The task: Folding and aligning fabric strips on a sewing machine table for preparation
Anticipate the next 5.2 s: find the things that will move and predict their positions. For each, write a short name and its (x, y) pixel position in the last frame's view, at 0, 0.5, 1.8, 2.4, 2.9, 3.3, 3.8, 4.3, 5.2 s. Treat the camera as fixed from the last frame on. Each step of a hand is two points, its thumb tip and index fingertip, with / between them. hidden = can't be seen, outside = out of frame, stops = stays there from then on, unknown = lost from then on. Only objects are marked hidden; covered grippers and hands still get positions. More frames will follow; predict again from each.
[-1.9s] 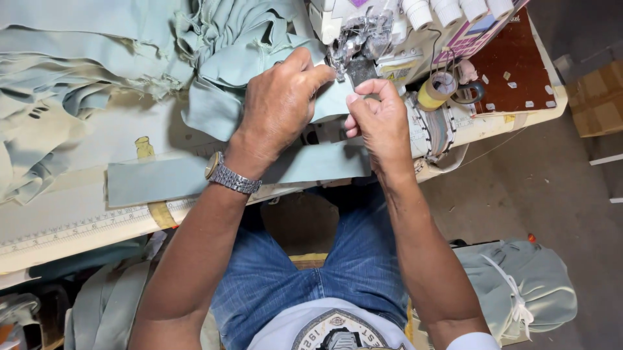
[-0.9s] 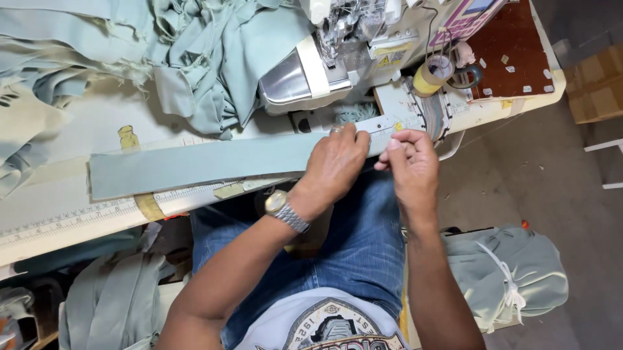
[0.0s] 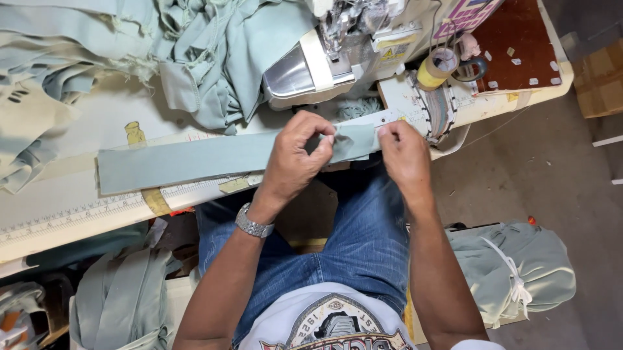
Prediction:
pale green fabric strip: (237, 156) (285, 144) (315, 187) (330, 81) (300, 38) (272, 35) stops
pale green fabric strip: hidden hidden (229, 159) (229, 159) (229, 159) (241, 156) (230, 158) (269, 164) (327, 192)
left hand: (333, 139)/(336, 134) (169, 157)/(177, 125) (321, 168)/(314, 163) (315, 58)/(330, 64) (291, 14)/(297, 18) (363, 143)/(362, 138) (306, 167)/(297, 133) (171, 148)/(196, 152) (340, 177)/(332, 162)
right hand: (379, 131)/(379, 134) (396, 106)/(390, 109) (334, 171)/(317, 171) (354, 80)/(359, 72) (350, 74)/(353, 74) (400, 130)/(401, 126) (361, 139)/(361, 151) (389, 143)/(388, 149) (345, 179)/(334, 179)

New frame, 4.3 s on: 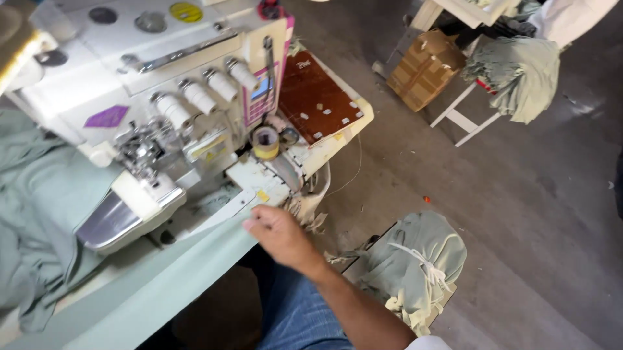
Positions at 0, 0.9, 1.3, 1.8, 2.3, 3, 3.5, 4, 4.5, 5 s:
pale green fabric strip: (141, 297) (198, 303) (169, 203) (135, 183) (103, 195) (103, 195) (103, 195) (103, 195) (103, 195) hidden
pale green fabric strip: hidden (72, 334) (72, 334) (72, 334) (93, 317) (94, 319) (127, 279) (209, 305) (204, 305) (177, 208)
left hand: (2, 347)/(43, 330) (200, 285)/(189, 272) (141, 203)/(157, 203) (110, 166)/(113, 172) (209, 245)/(206, 236) (226, 230)/(226, 227) outside (188, 296)/(188, 288) (188, 289)/(181, 287) (161, 203)/(162, 199)
right hand: (245, 222)/(248, 227) (205, 284)/(197, 288) (189, 193)/(192, 183) (184, 183)/(191, 181) (235, 198)/(245, 178) (249, 211)/(246, 214) (260, 178)/(267, 185) (203, 279)/(194, 284) (203, 285)/(186, 291) (194, 198)/(194, 188)

